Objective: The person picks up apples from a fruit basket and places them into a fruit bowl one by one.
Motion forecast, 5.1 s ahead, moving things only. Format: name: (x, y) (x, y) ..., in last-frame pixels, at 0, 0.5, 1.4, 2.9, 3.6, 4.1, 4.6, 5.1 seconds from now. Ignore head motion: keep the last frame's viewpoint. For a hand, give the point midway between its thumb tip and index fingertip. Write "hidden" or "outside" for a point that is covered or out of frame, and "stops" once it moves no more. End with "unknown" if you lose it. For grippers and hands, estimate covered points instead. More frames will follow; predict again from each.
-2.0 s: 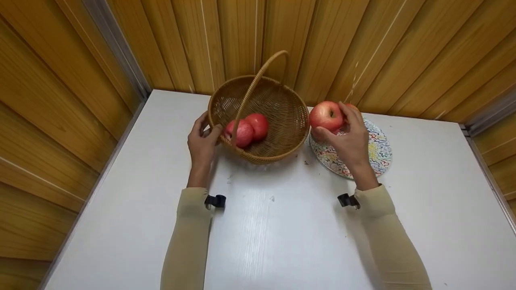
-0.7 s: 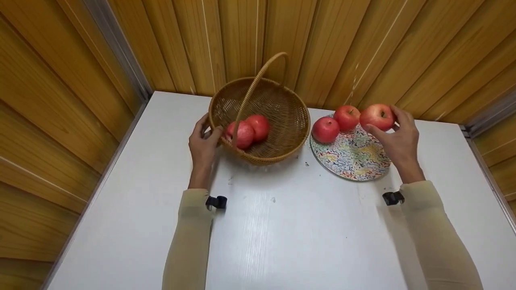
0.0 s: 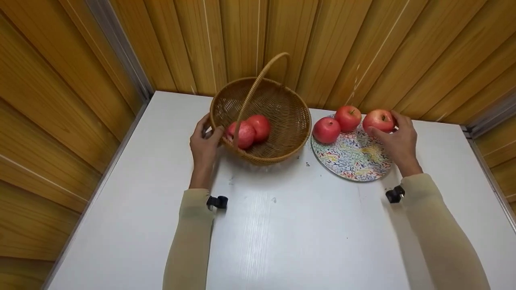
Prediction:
right hand: (386, 122) (384, 126) (380, 129) (380, 129) (385, 122) (365, 118) (343, 119) (318, 119)

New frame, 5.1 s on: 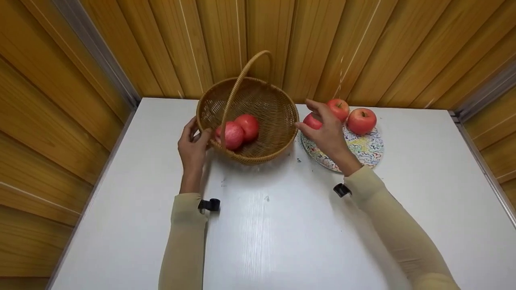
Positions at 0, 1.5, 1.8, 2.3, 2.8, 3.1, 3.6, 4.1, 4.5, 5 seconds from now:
red apple: (247, 127) (247, 127) (247, 127) (249, 128) (251, 131) (252, 133) (254, 136) (253, 135) (256, 128) (261, 123)
right hand: (305, 115) (261, 133) (257, 133) (255, 131) (254, 133) (256, 136) (258, 137) (257, 136) (259, 129) (265, 123)

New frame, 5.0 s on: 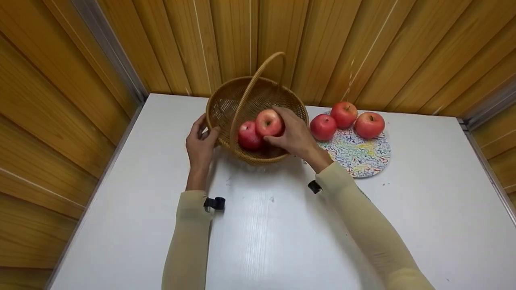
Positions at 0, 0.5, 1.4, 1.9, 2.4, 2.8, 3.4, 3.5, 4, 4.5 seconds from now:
red apple: (269, 123) (277, 121) (316, 123) (336, 122) (354, 124) (358, 128) (353, 135) stops
right hand: (273, 124) (281, 123) (322, 124) (343, 121) (359, 124) (364, 128) (362, 135) (361, 136) stops

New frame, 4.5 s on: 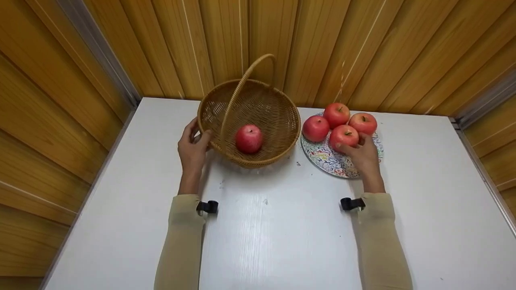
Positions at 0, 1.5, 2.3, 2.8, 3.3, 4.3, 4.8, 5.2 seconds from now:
right hand: (353, 140) (343, 129) (286, 133) (264, 141) (255, 141) (256, 144) (255, 146) (253, 137)

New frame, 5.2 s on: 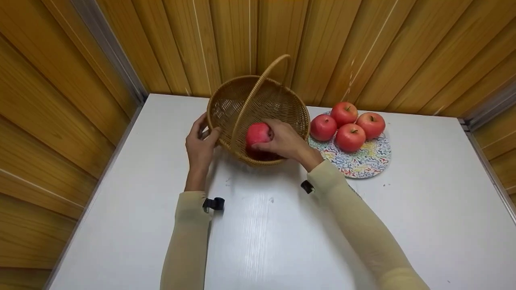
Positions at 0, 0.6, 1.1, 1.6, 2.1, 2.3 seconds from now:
red apple: (260, 136) (268, 126) (284, 127) (294, 130) (303, 126) (314, 124)
right hand: (261, 135) (272, 126) (289, 126) (299, 130) (310, 127) (320, 125)

